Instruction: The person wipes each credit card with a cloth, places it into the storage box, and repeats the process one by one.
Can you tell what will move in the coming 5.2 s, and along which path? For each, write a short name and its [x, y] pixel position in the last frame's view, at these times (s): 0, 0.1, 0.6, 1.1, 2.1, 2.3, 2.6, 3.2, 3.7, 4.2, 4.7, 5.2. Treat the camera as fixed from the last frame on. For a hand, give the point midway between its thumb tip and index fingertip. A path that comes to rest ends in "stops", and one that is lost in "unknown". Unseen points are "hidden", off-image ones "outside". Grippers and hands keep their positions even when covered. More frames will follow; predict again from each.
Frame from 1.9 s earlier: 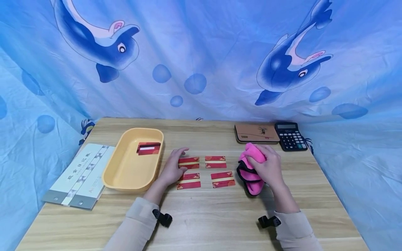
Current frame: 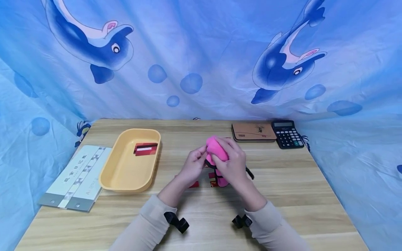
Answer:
pink cloth with black trim: [219, 160] [218, 159] [230, 159] [220, 162] [221, 162] [230, 161] [239, 162] [242, 161] [240, 162] [233, 163] [221, 162] [227, 162]
red card with gold stripe: [217, 144] [219, 144] [215, 143] [214, 144] [213, 147] [212, 147] [207, 144] [208, 142] [205, 148] [207, 145] [215, 148] [214, 148]
left hand: [208, 147] [207, 147] [204, 145] [209, 148] [205, 148] [200, 147] [192, 141] [193, 145] [191, 146] [194, 146] [205, 150] [202, 148]
right hand: [211, 145] [209, 145] [221, 143] [208, 149] [209, 149] [219, 145] [232, 145] [238, 145] [236, 145] [225, 146] [209, 150] [215, 147]

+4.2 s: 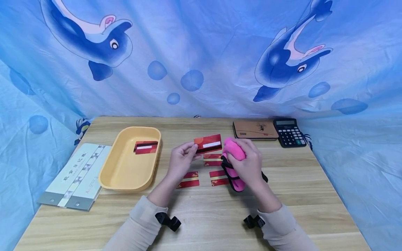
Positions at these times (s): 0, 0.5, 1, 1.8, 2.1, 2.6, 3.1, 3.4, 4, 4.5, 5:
pink cloth with black trim: [235, 163] [223, 162] [229, 162] [225, 163] [231, 163] [225, 164] [238, 164] [245, 164] [248, 165] stops
red card with gold stripe: [208, 144] [216, 147] [215, 148] [217, 149] [214, 149] [216, 149] [201, 145] [181, 137] [149, 129] [143, 142] [146, 146]
left hand: [194, 145] [206, 149] [203, 148] [206, 149] [201, 149] [203, 151] [184, 144] [166, 137] [132, 130] [126, 142] [129, 144]
right hand: [227, 146] [210, 149] [216, 146] [214, 149] [218, 148] [213, 150] [230, 147] [236, 147] [241, 147] stops

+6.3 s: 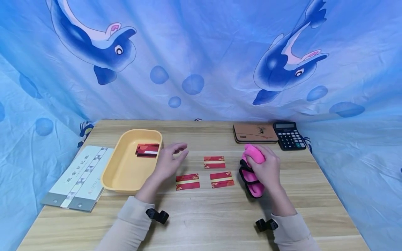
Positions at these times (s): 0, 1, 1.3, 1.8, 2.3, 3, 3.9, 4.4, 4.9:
pink cloth with black trim: [252, 169] [250, 171] [250, 170] [250, 170] [250, 168] [238, 165] [222, 169] [233, 165] [222, 170]
red card with gold stripe: [215, 162] [215, 162] [214, 162] [212, 162] [207, 153] [211, 146] [216, 148] stops
left hand: [183, 149] [206, 160] [207, 162] [204, 158] [198, 154] [198, 144] [209, 152] [208, 151] [211, 153]
right hand: [247, 151] [243, 153] [243, 153] [245, 152] [244, 151] [230, 147] [212, 151] [225, 148] [211, 153]

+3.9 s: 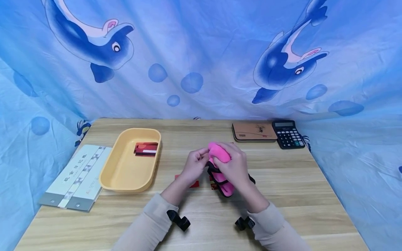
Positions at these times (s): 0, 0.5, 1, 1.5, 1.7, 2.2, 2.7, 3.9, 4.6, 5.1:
pink cloth with black trim: [222, 168] [233, 165] [222, 169] [234, 163] [225, 167] [235, 164] [244, 162] [222, 167] [231, 163] [227, 166]
left hand: [209, 151] [207, 150] [211, 152] [206, 150] [210, 151] [200, 145] [195, 145] [209, 153] [209, 154] [205, 153]
right hand: [212, 150] [224, 147] [211, 152] [225, 145] [215, 149] [227, 146] [240, 144] [212, 150] [222, 147] [216, 149]

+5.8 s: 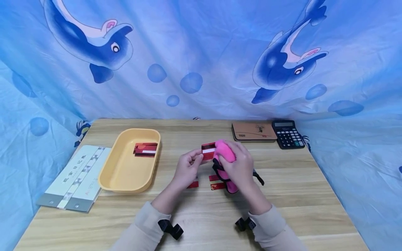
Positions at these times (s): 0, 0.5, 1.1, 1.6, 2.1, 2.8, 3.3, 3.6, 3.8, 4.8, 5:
pink cloth with black trim: [227, 165] [242, 165] [247, 165] [248, 165] [246, 166] [249, 166] stops
red card with gold stripe: [214, 151] [186, 142] [150, 132] [141, 139] [146, 147] [143, 151] stops
left hand: [202, 154] [171, 143] [134, 133] [123, 140] [129, 148] [142, 138] [179, 166] [180, 175] [179, 178] [179, 176] [180, 170]
right hand: [217, 148] [236, 146] [242, 146] [243, 147] [242, 147] [244, 147] [245, 148] stops

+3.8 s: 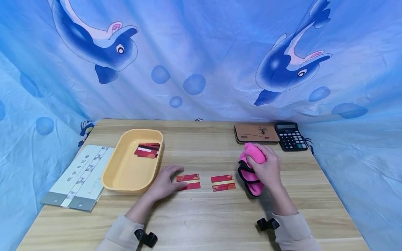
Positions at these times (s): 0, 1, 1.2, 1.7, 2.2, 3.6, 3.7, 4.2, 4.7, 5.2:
pink cloth with black trim: [252, 169] [251, 170] [251, 170] [245, 167] [234, 166] [236, 162] [232, 163] [235, 163] [229, 170] [240, 173]
red card with gold stripe: [188, 182] [192, 181] [195, 174] [205, 154] [216, 151] [219, 150] [222, 152] [220, 150] [217, 152] [214, 154]
left hand: [181, 178] [181, 177] [182, 171] [192, 154] [202, 151] [206, 152] [209, 153] [208, 152] [215, 155] [199, 151]
right hand: [247, 151] [246, 153] [245, 152] [239, 150] [226, 147] [227, 145] [222, 147] [225, 146] [219, 153] [231, 154]

